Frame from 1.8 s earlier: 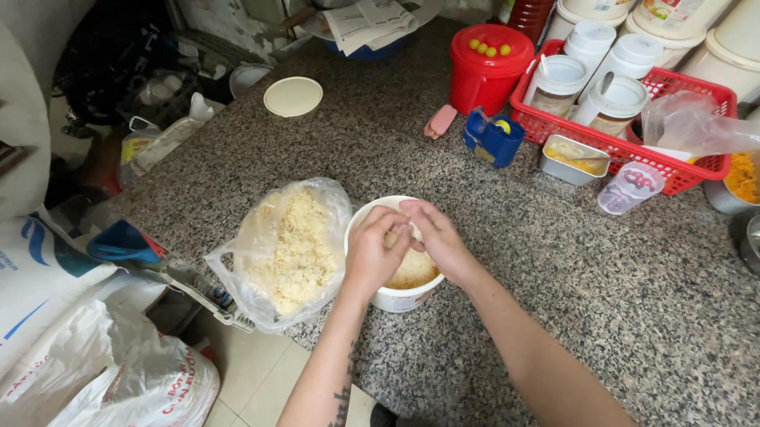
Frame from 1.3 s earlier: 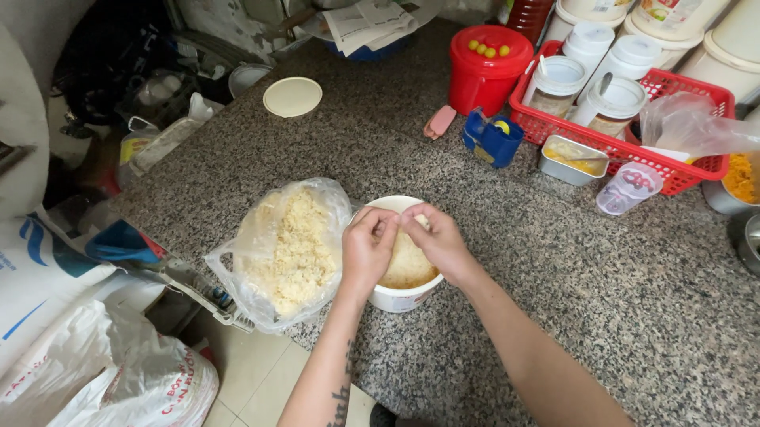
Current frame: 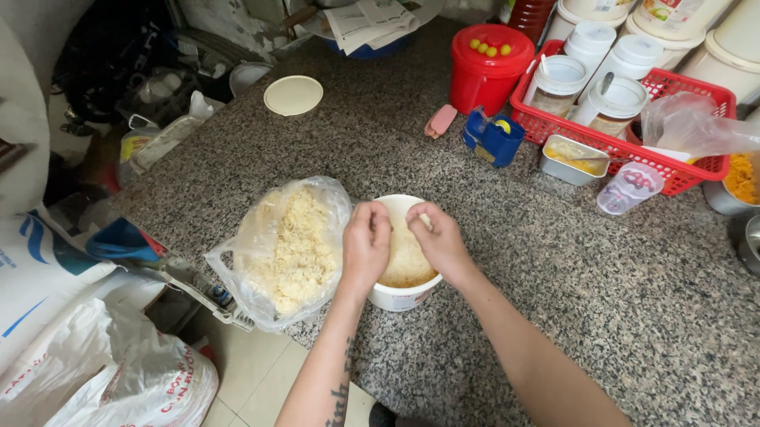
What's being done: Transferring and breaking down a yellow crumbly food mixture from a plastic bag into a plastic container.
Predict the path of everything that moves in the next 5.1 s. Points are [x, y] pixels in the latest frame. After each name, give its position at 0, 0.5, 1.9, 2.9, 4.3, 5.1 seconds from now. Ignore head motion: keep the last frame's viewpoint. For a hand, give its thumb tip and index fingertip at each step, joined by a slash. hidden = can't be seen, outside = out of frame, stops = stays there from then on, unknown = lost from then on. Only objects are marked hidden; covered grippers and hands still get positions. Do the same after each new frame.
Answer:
left hand: [387, 215]/[390, 219] [406, 232]/[403, 212] [385, 211]/[389, 215] [399, 223]/[400, 219] stops
right hand: [412, 220]/[407, 217] [421, 212]/[419, 196] [415, 214]/[405, 215] [402, 220]/[397, 218] [416, 212]/[410, 215] [408, 215]/[401, 219]

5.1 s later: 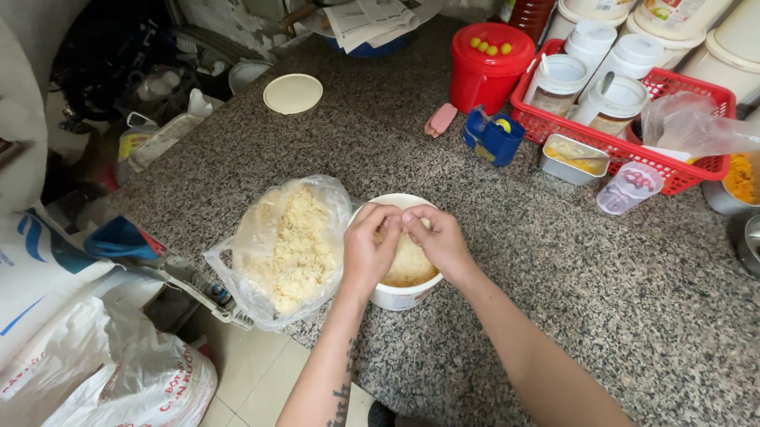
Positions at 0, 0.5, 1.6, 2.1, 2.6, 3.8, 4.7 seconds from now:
left hand: [399, 219]/[404, 216] [402, 225]/[402, 217] [394, 215]/[397, 215] [385, 213]/[391, 213] [377, 207]/[383, 209] [381, 210]/[386, 215] [384, 213]/[388, 216]
right hand: [408, 213]/[400, 217] [412, 222]/[413, 184] [413, 210]/[399, 205] [410, 209]/[405, 211] [407, 212]/[404, 216] [409, 212]/[402, 215] [419, 210]/[410, 211]

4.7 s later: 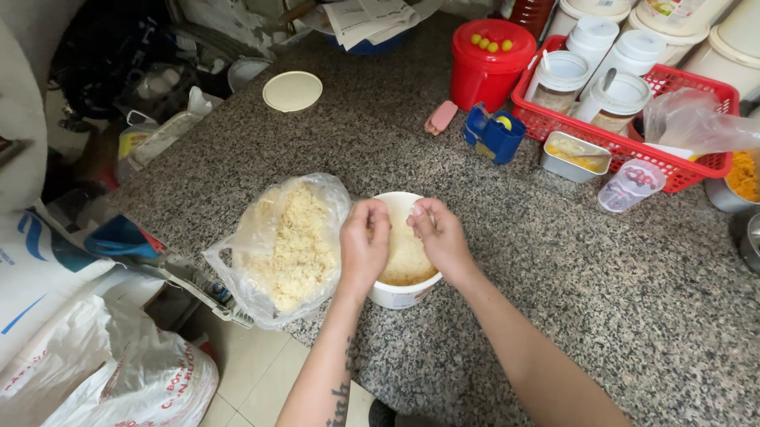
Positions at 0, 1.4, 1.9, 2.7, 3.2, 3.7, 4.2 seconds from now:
left hand: [385, 212]/[389, 215] [390, 212]/[390, 223] [419, 238]/[418, 215] [387, 214]/[393, 214] [385, 211]/[392, 212] [383, 210]/[393, 209] [376, 205]/[384, 207]
right hand: [421, 208]/[411, 210] [417, 209]/[404, 216] [436, 186]/[419, 183] [416, 214]/[406, 201] [405, 214]/[398, 218] [404, 216]/[400, 213] [413, 214]/[407, 214]

